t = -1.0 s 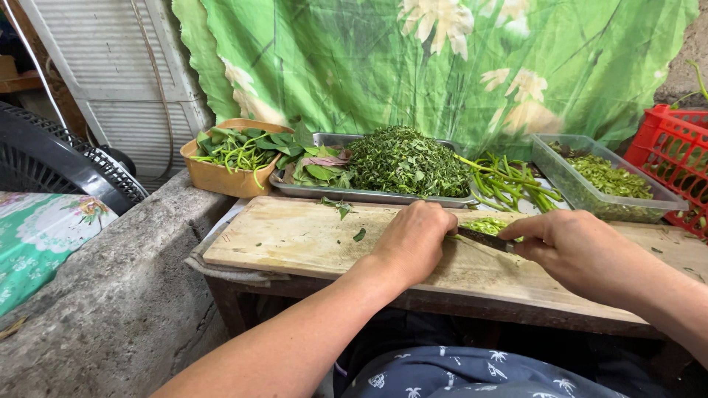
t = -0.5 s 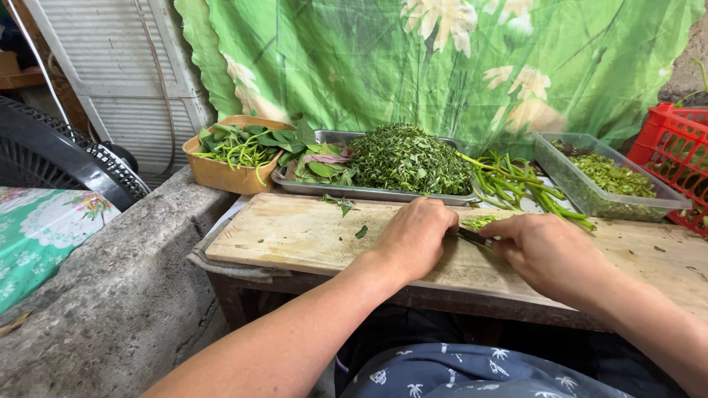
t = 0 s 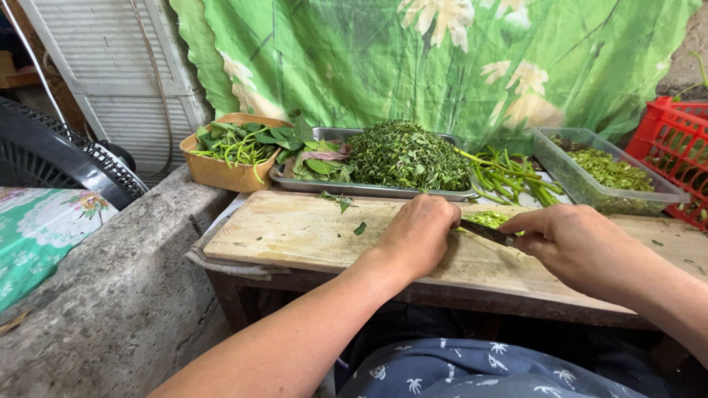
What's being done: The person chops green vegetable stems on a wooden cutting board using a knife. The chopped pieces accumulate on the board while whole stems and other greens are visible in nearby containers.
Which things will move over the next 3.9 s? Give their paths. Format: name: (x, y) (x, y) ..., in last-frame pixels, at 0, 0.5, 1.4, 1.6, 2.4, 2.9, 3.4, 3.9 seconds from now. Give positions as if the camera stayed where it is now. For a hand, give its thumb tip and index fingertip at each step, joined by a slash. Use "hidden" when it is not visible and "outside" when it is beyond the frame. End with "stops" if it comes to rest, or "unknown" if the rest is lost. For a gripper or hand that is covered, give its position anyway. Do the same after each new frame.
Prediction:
small dark-bladed knife: (493, 234) (492, 236) (490, 236) (481, 234) (483, 235) (506, 227) (529, 213) (553, 211)
pile of chopped green stems: (486, 221) (486, 221) (486, 221) (486, 221) (486, 221) (486, 221) (486, 221) (532, 225)
left hand: (440, 231)/(451, 231) (438, 227)/(447, 227) (443, 227)/(458, 226) (450, 232)/(457, 228) (433, 220)/(444, 211) (434, 215)/(441, 206) (473, 231)/(452, 217) (529, 221)/(502, 205)
right hand: (522, 242)/(504, 228) (519, 248)/(506, 232) (513, 245)/(498, 230) (501, 242)/(486, 226) (507, 243)/(491, 229) (527, 234)/(516, 219) (551, 223)/(537, 208) (577, 222)/(564, 206)

